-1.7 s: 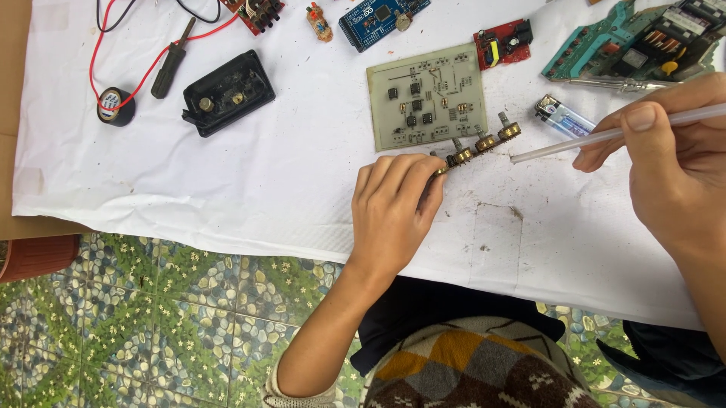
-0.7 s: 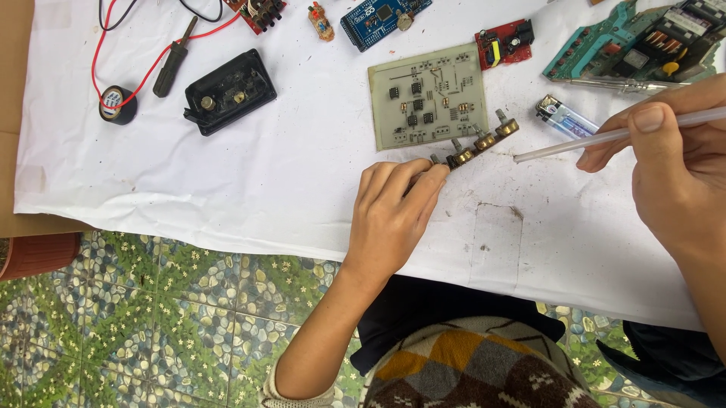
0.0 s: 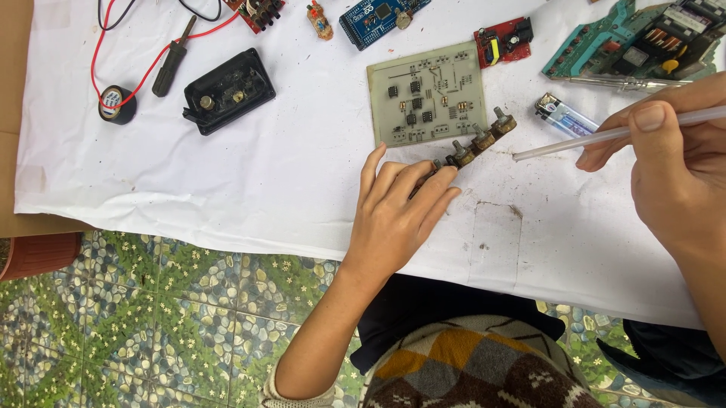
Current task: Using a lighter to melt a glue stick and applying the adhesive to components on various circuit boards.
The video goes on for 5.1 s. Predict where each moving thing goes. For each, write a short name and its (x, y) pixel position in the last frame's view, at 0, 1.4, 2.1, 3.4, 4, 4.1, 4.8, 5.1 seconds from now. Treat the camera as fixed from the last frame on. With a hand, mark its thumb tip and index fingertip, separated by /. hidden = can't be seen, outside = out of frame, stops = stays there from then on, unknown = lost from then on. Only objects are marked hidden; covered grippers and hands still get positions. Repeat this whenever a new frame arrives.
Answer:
translucent glue stick: (627, 133) (638, 131) (654, 125) (495, 176) (519, 183) (545, 143) (647, 181) (314, 313)
narrow green and brown circuit board with potentiometers: (463, 156) (463, 155) (459, 151) (455, 163) (459, 168) (456, 169) (433, 163) (431, 163)
left hand: (452, 191)/(451, 172) (442, 176)/(439, 157) (439, 176)/(440, 159) (447, 189)/(434, 125) (445, 195)/(419, 111) (445, 196)/(419, 113) (411, 184)/(409, 165) (411, 184)/(407, 171)
right hand: (648, 110)/(649, 95) (652, 110)/(662, 103) (714, 105)/(696, 97) (469, 174)/(478, 173) (478, 162)/(493, 183) (501, 146)/(513, 171) (590, 177)/(625, 184) (236, 335)/(264, 278)

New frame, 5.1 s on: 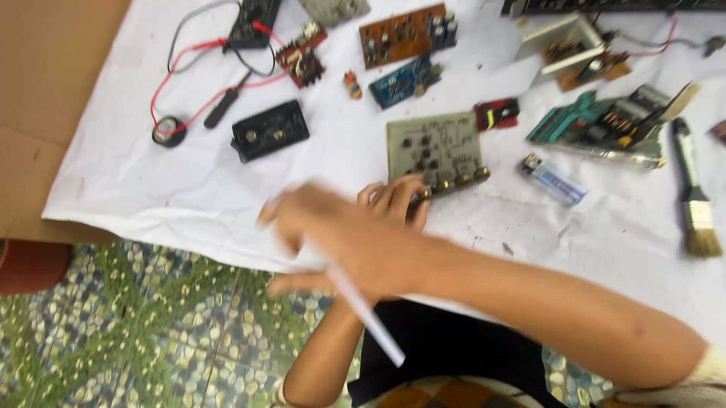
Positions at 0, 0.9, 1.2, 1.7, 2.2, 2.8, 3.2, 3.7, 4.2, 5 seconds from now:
translucent glue stick: (346, 286) (476, 175) (486, 168) (482, 167) (483, 167) (483, 167) (483, 168) (484, 171) (481, 168) (482, 161)
left hand: (423, 205)/(421, 191) (424, 195)/(424, 178) (424, 200)/(421, 170) (423, 198)/(419, 170) (429, 202)/(423, 171) (424, 180)/(423, 173) (420, 199)/(418, 171) (418, 201)/(417, 169) (421, 199)/(420, 177) (419, 205)/(408, 157)
right hand: (277, 297)/(307, 251) (441, 192)/(444, 170) (453, 191)/(446, 159) (450, 190)/(442, 157) (447, 190)/(443, 155) (443, 194)/(443, 157) (443, 193)/(444, 157) (448, 190)/(443, 160) (448, 188)/(441, 155) (445, 181)/(442, 152)

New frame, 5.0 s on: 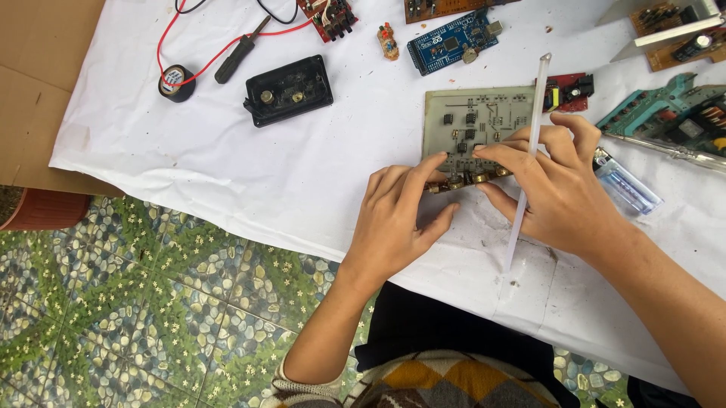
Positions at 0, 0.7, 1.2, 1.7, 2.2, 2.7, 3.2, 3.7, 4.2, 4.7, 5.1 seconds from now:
translucent glue stick: (530, 162) (536, 174) (529, 177) (535, 172) (545, 163) (543, 171) (572, 170) (534, 174) stops
narrow green and brown circuit board with potentiometers: (467, 180) (474, 188) (474, 189) (475, 186) (480, 186) (480, 191) (487, 190) (479, 188) (473, 197) stops
left hand: (448, 208)/(441, 153) (464, 214)/(461, 197) (462, 211)/(463, 190) (465, 211)/(466, 191) (467, 191)/(470, 175) (462, 206)/(469, 187) (462, 209)/(472, 176) (463, 202)/(467, 184) (457, 191)/(462, 173) (465, 193)/(464, 192) (474, 226)/(480, 185)
right hand: (481, 180)/(483, 149) (496, 207)/(495, 193) (495, 205)/(499, 201) (497, 201)/(492, 192) (498, 199)/(497, 171) (501, 200)/(499, 181) (523, 189)/(520, 161) (495, 199)/(489, 178) (497, 204)/(496, 193) stops

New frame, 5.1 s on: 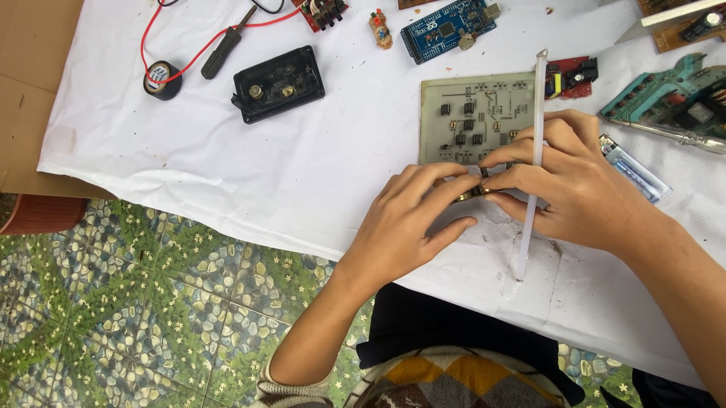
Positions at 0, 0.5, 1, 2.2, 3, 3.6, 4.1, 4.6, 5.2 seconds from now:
translucent glue stick: (537, 165) (533, 166) (531, 165) (600, 162) (722, 171) (710, 174) outside outside outside
narrow green and brown circuit board with potentiometers: (474, 190) (478, 189) (478, 188) (490, 206) (493, 206) (568, 111) (636, 72) (601, 112) (589, 111)
left hand: (470, 220)/(475, 178) (467, 210)/(471, 184) (475, 198)/(466, 201) (452, 211)/(454, 188) (479, 243)/(471, 200) (544, 160)/(587, 124) (659, 129)/(689, 88) (638, 137)/(682, 67) (569, 150)/(590, 43)
right hand: (496, 197)/(494, 189) (494, 196)/(495, 191) (494, 198)/(493, 187) (541, 189)/(548, 176) (660, 145)/(631, 140) (633, 168)/(643, 123) (632, 157)/(695, 109) (627, 160)/(680, 138) (626, 164)/(673, 128)

